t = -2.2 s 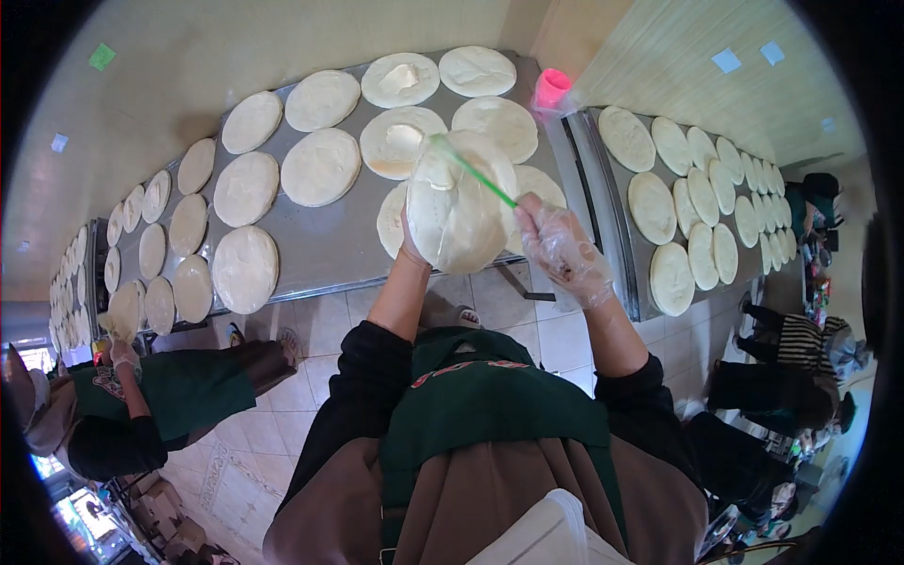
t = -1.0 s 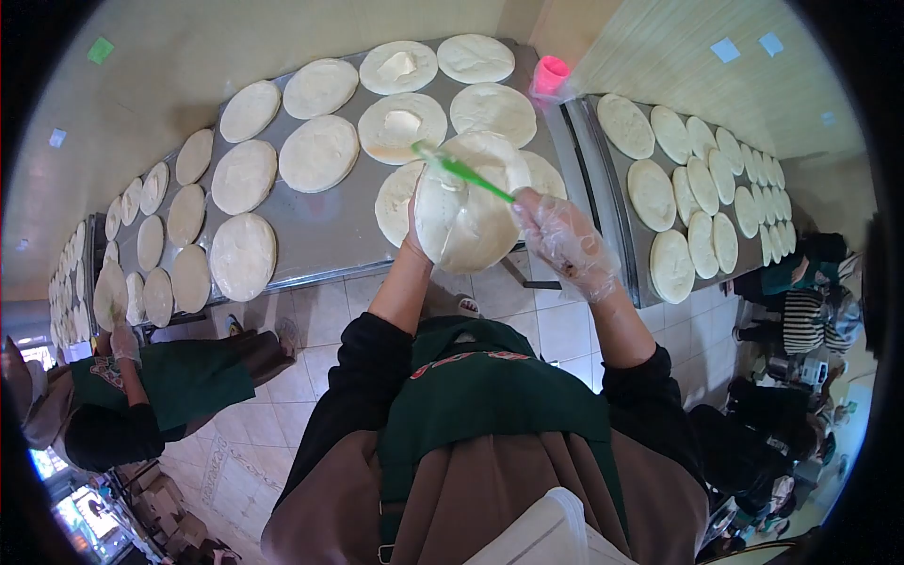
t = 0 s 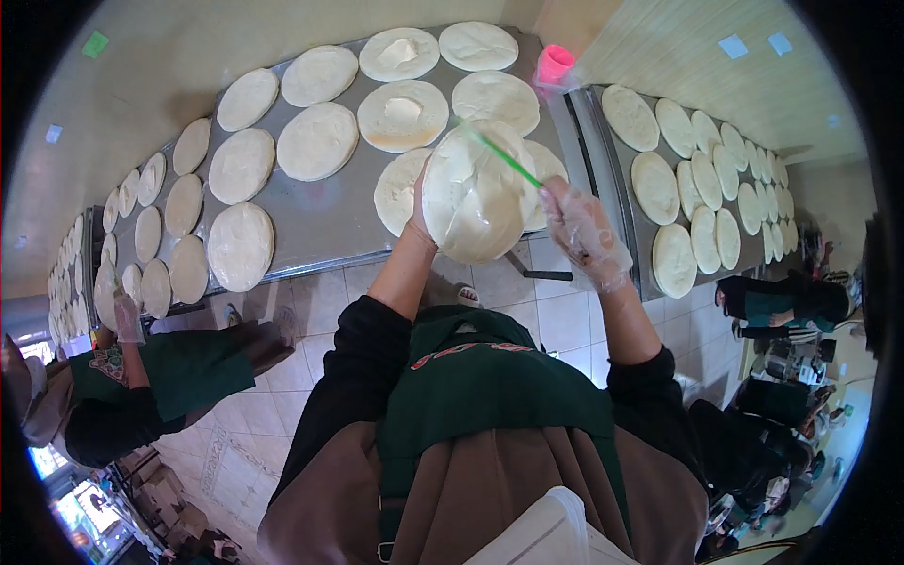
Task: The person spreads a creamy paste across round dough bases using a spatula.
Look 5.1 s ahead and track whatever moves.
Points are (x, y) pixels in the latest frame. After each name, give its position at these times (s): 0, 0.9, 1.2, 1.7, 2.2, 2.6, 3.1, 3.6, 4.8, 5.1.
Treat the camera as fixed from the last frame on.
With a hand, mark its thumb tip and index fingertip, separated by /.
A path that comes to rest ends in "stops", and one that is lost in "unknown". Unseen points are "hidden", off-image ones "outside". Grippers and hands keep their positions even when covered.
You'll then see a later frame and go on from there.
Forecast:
green spatula: (511, 161) (511, 173) (478, 211) (503, 185) (498, 170) (480, 167) (506, 171) (471, 213) (509, 197) (508, 203)
round dough base with cream: (477, 191) (478, 193) (479, 187) (474, 174) (477, 167) (480, 168) (474, 164) (466, 153) (438, 136) (432, 135)
left hand: (433, 157)/(468, 146) (432, 157)/(468, 146) (431, 157)/(468, 146) (423, 149)/(455, 131) (429, 141)/(461, 123) (426, 138)/(468, 125) (423, 132)/(461, 119) (418, 132)/(456, 116) (390, 142)/(431, 112) (389, 139)/(434, 111)
right hand: (543, 195)/(550, 196) (538, 213)/(541, 212) (520, 243)/(522, 238) (540, 222)/(541, 222) (529, 205)/(533, 204) (522, 204)/(530, 203) (538, 205)/(543, 205) (521, 237)/(522, 234) (543, 237)/(546, 237) (539, 246)/(538, 240)

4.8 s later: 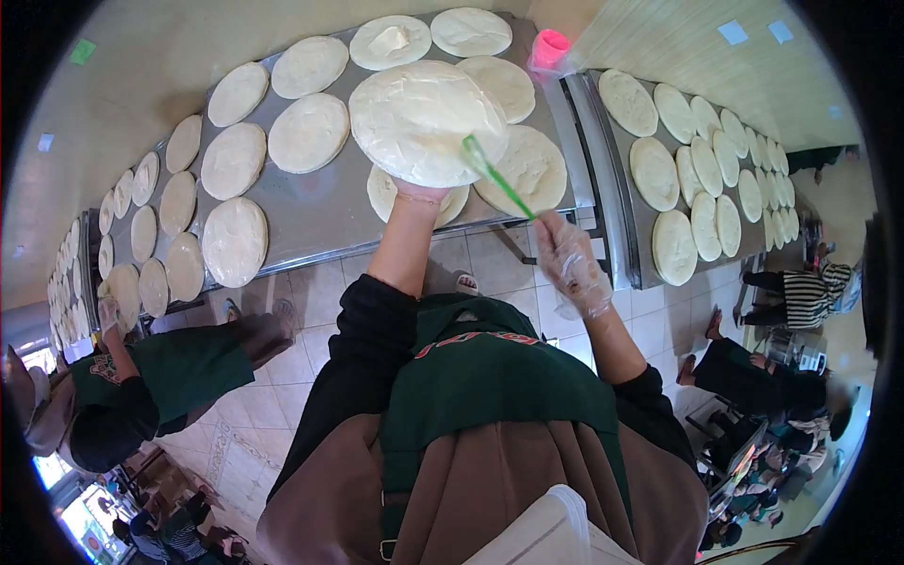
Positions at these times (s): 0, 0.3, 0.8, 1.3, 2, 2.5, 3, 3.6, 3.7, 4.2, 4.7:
green spatula: (503, 184) (502, 190) (506, 183) (501, 186) (491, 200) (545, 151) (482, 156) (514, 139) (493, 150) (509, 155) (449, 224)
round dough base with cream: (428, 123) (422, 122) (422, 116) (416, 122) (418, 124) (431, 142) (455, 163) (465, 168) (470, 170) (460, 171) (458, 174)
left hand: (379, 131)/(420, 99) (377, 128)/(423, 98) (376, 125)/(416, 92) (371, 130)/(414, 95) (367, 135)/(411, 101) (393, 140)/(429, 119) (412, 151)/(447, 137) (428, 149)/(458, 139) (433, 147)/(467, 138) (417, 146)/(455, 132) (413, 145)/(451, 131)
right hand: (538, 224)/(542, 224) (534, 234)/(534, 228) (536, 235)/(537, 233) (528, 236)/(531, 236) (534, 234)/(537, 234) (561, 196)/(555, 200) (518, 197)/(517, 197) (547, 172)/(545, 176) (533, 182)/(533, 183) (536, 198)/(537, 199) (502, 244)/(503, 242)

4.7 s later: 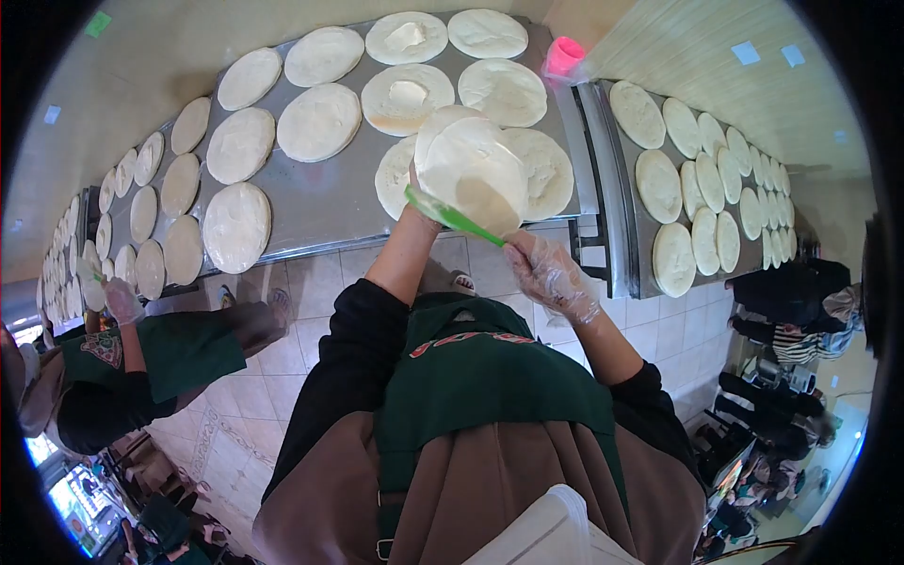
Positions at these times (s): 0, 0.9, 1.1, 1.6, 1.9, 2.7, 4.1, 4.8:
green spatula: (460, 222) (509, 183) (487, 199) (513, 185) (481, 212) (543, 175) (425, 135) (440, 148)
round dough base with cream: (470, 172) (450, 146) (447, 139) (427, 120) (415, 118) (414, 136) (358, 223) (320, 215)
left hand: (428, 141)/(466, 130) (406, 129)/(445, 112) (396, 125)/(440, 104) (372, 121)/(410, 87) (376, 124)/(411, 97) (365, 141)/(403, 113) (321, 216)/(347, 192) (280, 252)/(288, 228)
right hand: (511, 245)/(512, 242) (542, 220)/(540, 223) (523, 238)/(526, 236) (535, 234)/(534, 232) (509, 254)/(508, 250) (565, 220)/(562, 219) (454, 157)/(445, 175) (463, 169)/(457, 186)

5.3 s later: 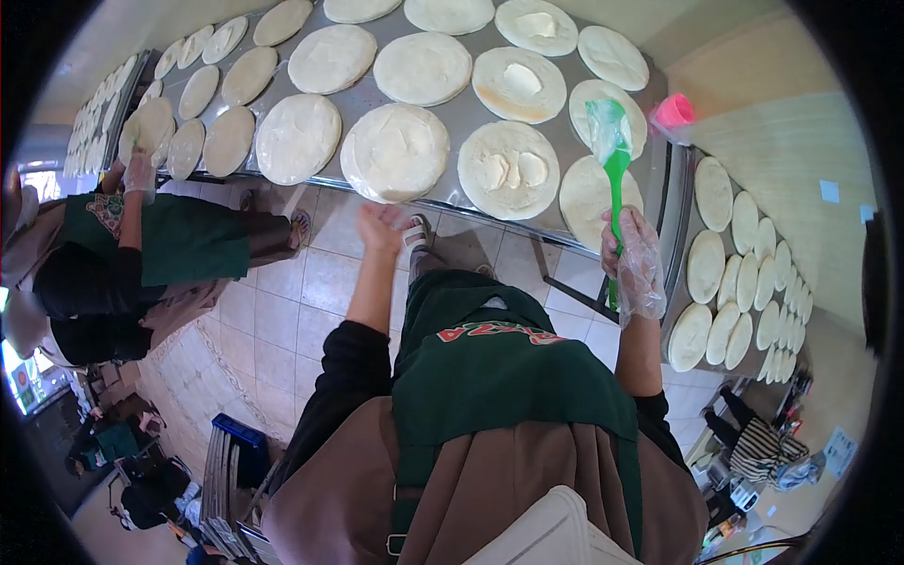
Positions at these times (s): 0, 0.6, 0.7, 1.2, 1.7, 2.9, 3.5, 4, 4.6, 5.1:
green spatula: (616, 181) (634, 232) (632, 233) (604, 221) (589, 220) (621, 208) (622, 205) (618, 213) (577, 222) (546, 211)
round dough base with cream: (508, 169) (511, 166) (509, 167) (524, 186) (554, 161) (564, 141) (566, 150) (570, 157) (568, 158) (571, 166)
left hand: (361, 202)/(380, 197) (455, 183)/(487, 177) (458, 173)/(486, 159) (483, 165)/(513, 154) (510, 131)/(545, 121) (511, 128)/(556, 115) (511, 132)/(559, 121) (512, 138)/(560, 124) (519, 136)/(564, 127) (518, 146)/(567, 139)
right hand: (623, 208)/(606, 219) (636, 259)/(621, 265) (635, 262)/(620, 267) (615, 263)/(612, 258) (614, 265)/(615, 257) (630, 260)/(631, 255) (628, 257)/(630, 253) (626, 267)/(626, 262) (600, 273)/(601, 263) (584, 264)/(585, 263)

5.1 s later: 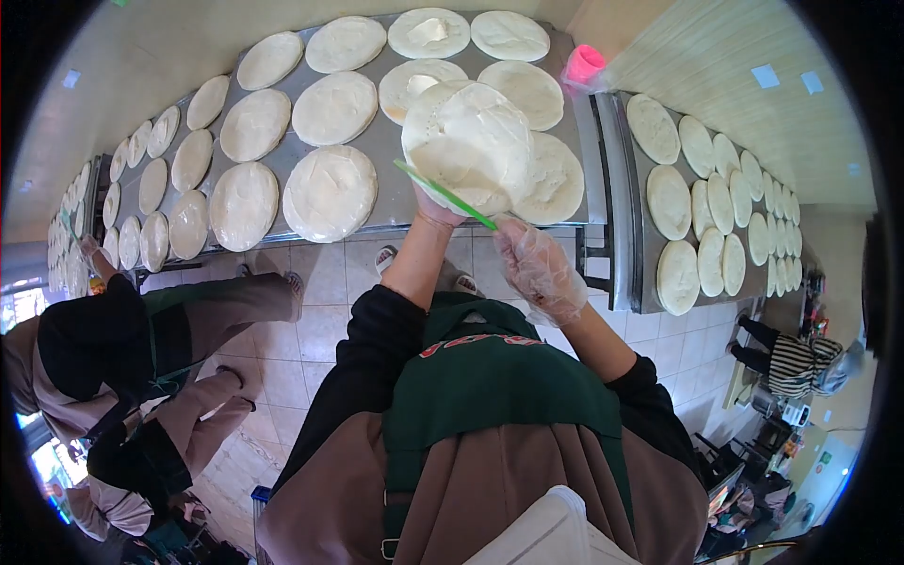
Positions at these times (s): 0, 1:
round dough base with cream: (468, 147) (477, 164)
left hand: (414, 148)/(458, 125) (417, 148)/(475, 138)

